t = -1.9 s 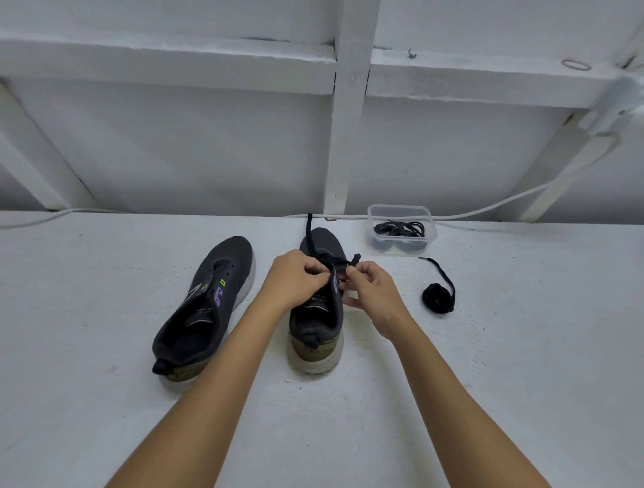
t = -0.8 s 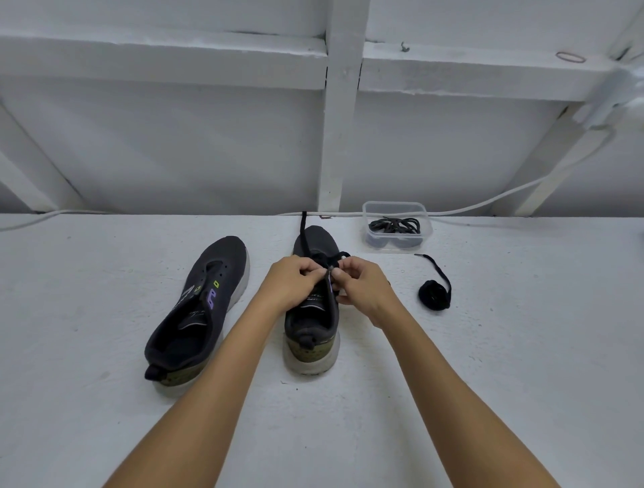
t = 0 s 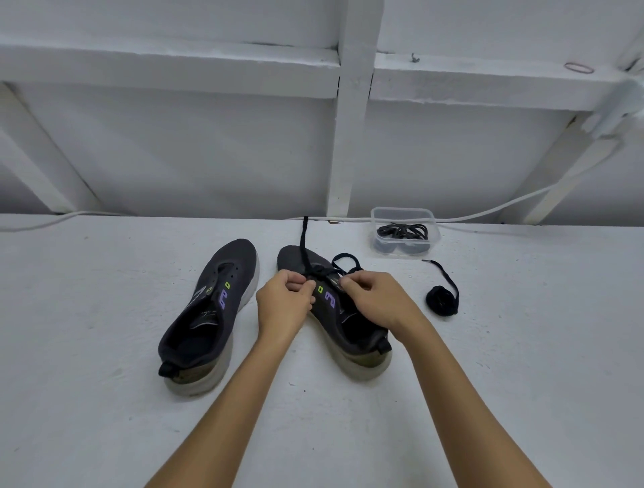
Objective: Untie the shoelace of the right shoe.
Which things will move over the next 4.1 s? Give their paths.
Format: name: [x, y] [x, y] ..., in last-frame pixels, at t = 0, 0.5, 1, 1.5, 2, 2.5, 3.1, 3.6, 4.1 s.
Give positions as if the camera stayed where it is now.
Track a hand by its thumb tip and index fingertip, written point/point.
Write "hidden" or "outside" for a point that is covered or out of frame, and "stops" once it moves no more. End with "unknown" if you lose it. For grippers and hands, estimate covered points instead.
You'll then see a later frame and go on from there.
flat black shoelace: [326, 268] [341, 269] [343, 269] [344, 270] [345, 269] [342, 269] [336, 266] [334, 263] [328, 263]
left hand: [308, 281]/[306, 283] [317, 274]/[314, 278] [318, 275]/[319, 274] [322, 275]/[318, 274] [319, 271]/[316, 269] [323, 272]/[318, 273] [322, 270]/[316, 277] [319, 262]/[316, 272] [297, 246]/[300, 262]
right hand: [343, 278]/[337, 282] [322, 305]/[331, 278] [327, 300]/[335, 287] [326, 299]/[335, 286] [329, 299]/[339, 289] stops

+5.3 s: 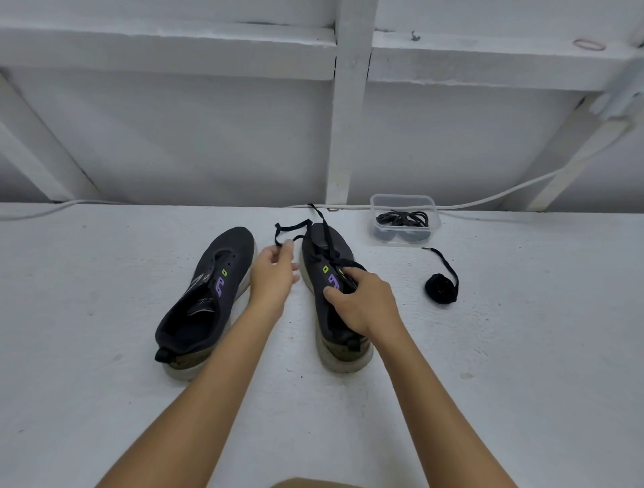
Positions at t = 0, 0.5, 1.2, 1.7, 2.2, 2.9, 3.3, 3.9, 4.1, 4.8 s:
dark gray sneaker with olive heel: [337, 299] [337, 299] [338, 298] [338, 298] [338, 298] [337, 298] [334, 299] [334, 299] [335, 299] [321, 299]
left hand: [288, 240]/[291, 248] [275, 229]/[275, 235] [273, 232]/[274, 236] [296, 244]/[300, 249] [299, 244]/[303, 248] [315, 257]/[314, 250] [319, 258]/[321, 259] [304, 250]/[308, 256] [299, 242]/[298, 254] [344, 293]/[326, 251]
right hand: [331, 286]/[335, 279] [329, 285]/[334, 275] [329, 285]/[332, 279] [331, 282]/[335, 275] [336, 259]/[329, 255] [330, 259]/[326, 263] [328, 259]/[326, 263] [343, 253]/[340, 251] [349, 272]/[348, 274] [337, 268]/[335, 266]

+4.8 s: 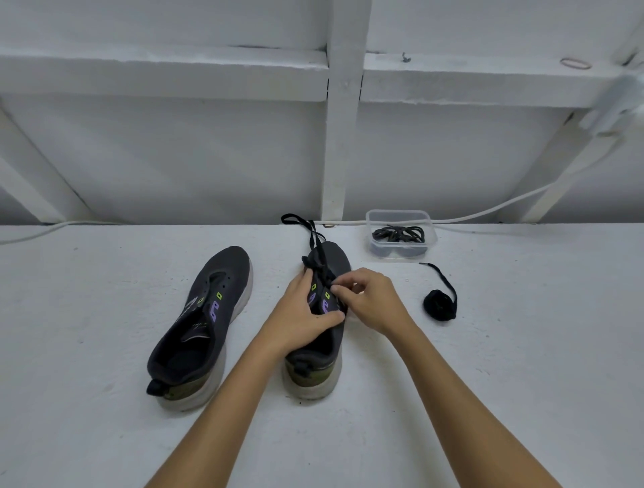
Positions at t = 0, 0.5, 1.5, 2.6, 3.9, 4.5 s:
right hand: [335, 288]/[332, 285] [333, 285]/[334, 283] [337, 271]/[338, 278] [358, 266]/[353, 267] [351, 260]/[349, 268] [334, 278]/[337, 283]

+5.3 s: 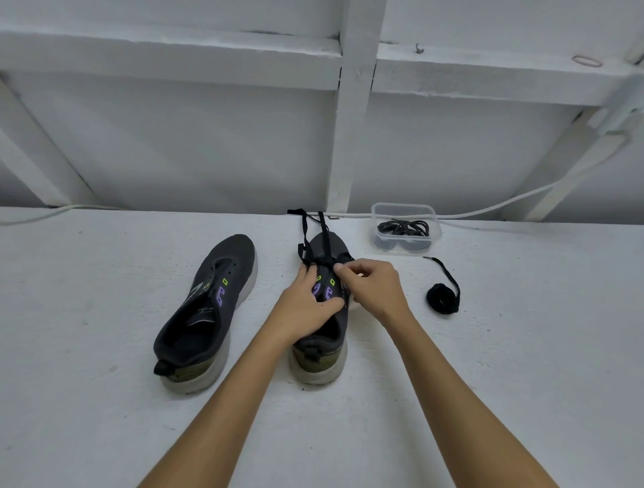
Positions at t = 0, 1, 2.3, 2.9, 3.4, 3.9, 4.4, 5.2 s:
flat black shoelace: [321, 253] [333, 255] [337, 257] [338, 258] [345, 258] stops
left hand: [342, 295]/[333, 263] [345, 298]/[329, 263] [342, 298]/[316, 260] [343, 297]/[315, 259] [328, 269]/[334, 266] [333, 269]/[338, 264] [338, 270]/[341, 269] [331, 266]/[337, 269]
right hand: [339, 265]/[337, 272] [370, 246]/[368, 252] [376, 246]/[373, 250] [369, 257]/[367, 260] [374, 266]/[369, 264] [364, 267]/[360, 269] [372, 260]/[367, 261] [340, 273]/[338, 276]

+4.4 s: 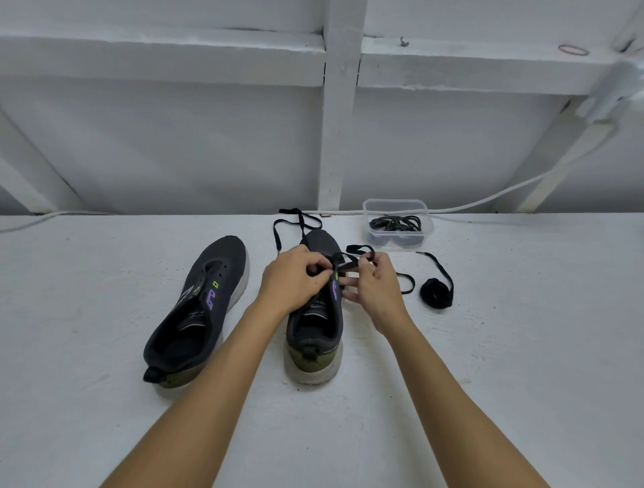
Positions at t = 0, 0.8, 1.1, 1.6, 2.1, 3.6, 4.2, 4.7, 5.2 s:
right hand: [364, 258]/[359, 259] [332, 272]/[331, 274] [332, 274]/[330, 274] [337, 271]/[340, 283] [334, 271]/[332, 278] [338, 271]/[338, 281] [340, 275]/[335, 281] [345, 281]/[336, 287] [342, 276]/[335, 282]

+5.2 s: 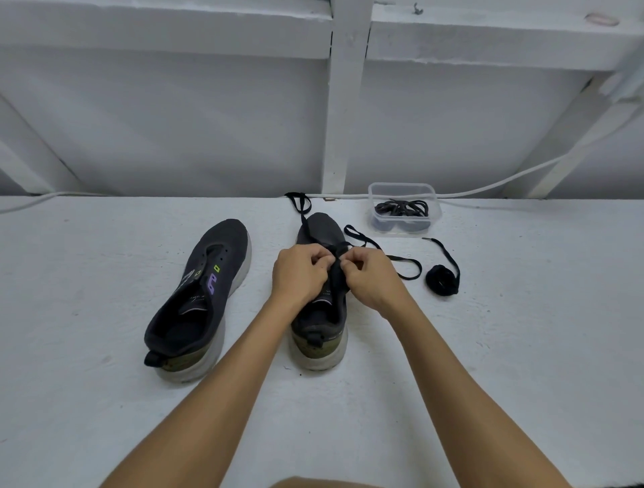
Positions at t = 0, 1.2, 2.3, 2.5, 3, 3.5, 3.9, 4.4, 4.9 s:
flat black shoelace: [345, 244] [345, 244] [348, 251] [349, 251] [344, 252] [334, 248] [326, 242] [321, 240] [308, 232]
left hand: [329, 255]/[333, 258] [303, 254]/[304, 249] [309, 234]/[305, 232] [305, 240]/[304, 241] [296, 230]/[295, 234] [294, 224]/[293, 231] [310, 238]/[303, 241] [296, 225]/[294, 242] [258, 200]/[258, 214]
right hand: [347, 262]/[339, 267] [357, 252]/[360, 274] [306, 285]/[324, 257] [305, 284]/[323, 259] [312, 283]/[330, 257] [312, 285]/[325, 260] [315, 284]/[322, 262] [316, 284]/[323, 264] [316, 282]/[328, 260]

